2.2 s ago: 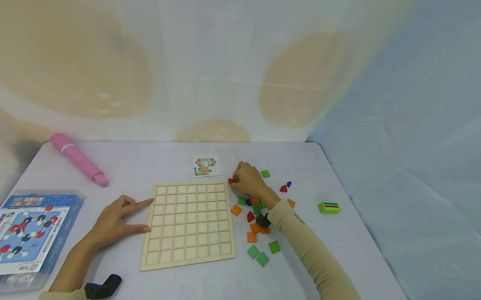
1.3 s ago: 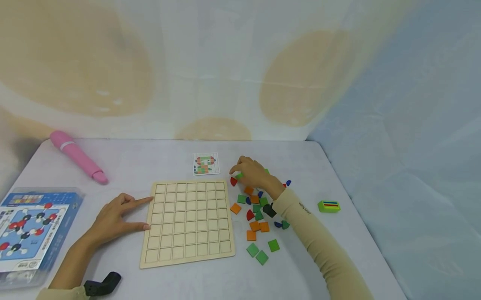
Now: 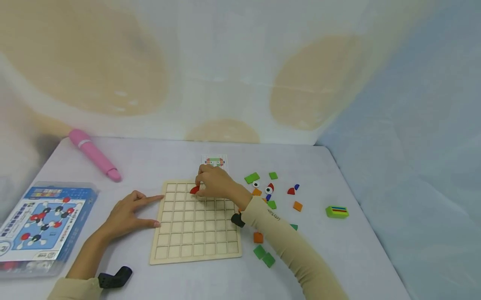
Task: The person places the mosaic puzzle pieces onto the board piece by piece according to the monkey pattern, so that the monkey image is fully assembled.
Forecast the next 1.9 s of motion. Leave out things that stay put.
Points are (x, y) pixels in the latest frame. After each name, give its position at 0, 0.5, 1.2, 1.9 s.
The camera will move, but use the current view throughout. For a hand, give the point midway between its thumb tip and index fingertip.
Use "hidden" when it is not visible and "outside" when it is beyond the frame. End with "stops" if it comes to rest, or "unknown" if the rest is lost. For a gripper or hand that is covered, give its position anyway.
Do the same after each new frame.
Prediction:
red quarter-circle tile: (195, 190) (182, 195) stops
right hand: (198, 192) (186, 195) (182, 197) (223, 179)

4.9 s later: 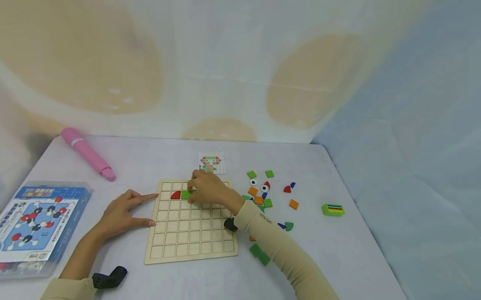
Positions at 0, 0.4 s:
right hand: (190, 196) (213, 187)

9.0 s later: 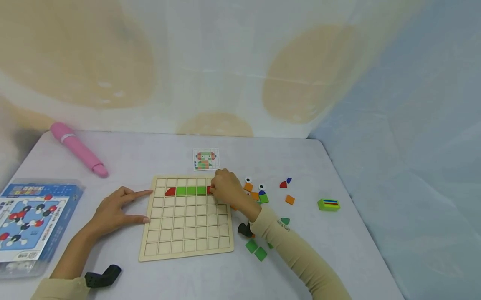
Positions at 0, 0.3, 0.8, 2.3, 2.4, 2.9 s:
blue semicircle tile: (289, 180) (289, 180) (289, 180) (289, 178) (289, 178) (278, 176)
right hand: (213, 190) (221, 183) (251, 179) (292, 181) (291, 181) (279, 179)

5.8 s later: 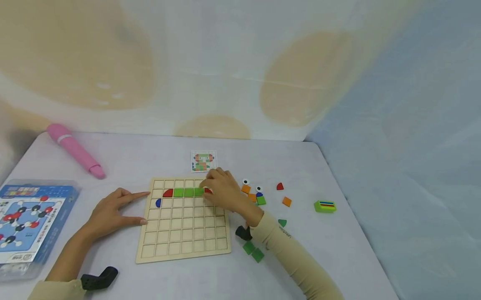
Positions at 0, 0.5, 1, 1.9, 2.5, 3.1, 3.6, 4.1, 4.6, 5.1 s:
orange square tile: (246, 188) (246, 188) (245, 186) (169, 201) stops
round white eye tile: (246, 182) (246, 182) (246, 182) (246, 182) (246, 182) (246, 182) (246, 182) (247, 184) (209, 189) (179, 201)
right hand: (203, 192) (249, 190) (245, 188) (172, 203) (171, 204) (224, 187) (247, 182) (248, 185) (212, 192) (181, 203)

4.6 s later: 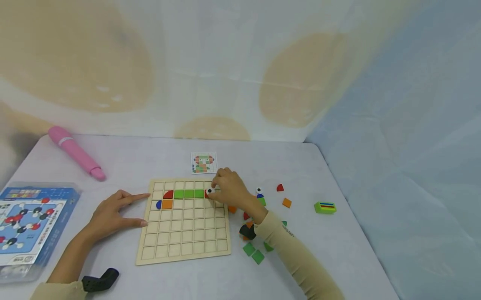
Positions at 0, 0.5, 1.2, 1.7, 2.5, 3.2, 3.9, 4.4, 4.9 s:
round white eye tile: (210, 191) (180, 203) stops
round white eye tile: (259, 190) (259, 190) (259, 190) (260, 190) (261, 189) (223, 195) (199, 202) stops
right hand: (212, 193) (182, 205) (181, 204) (228, 191) (262, 194) (226, 196) (201, 203) (200, 204) (214, 200)

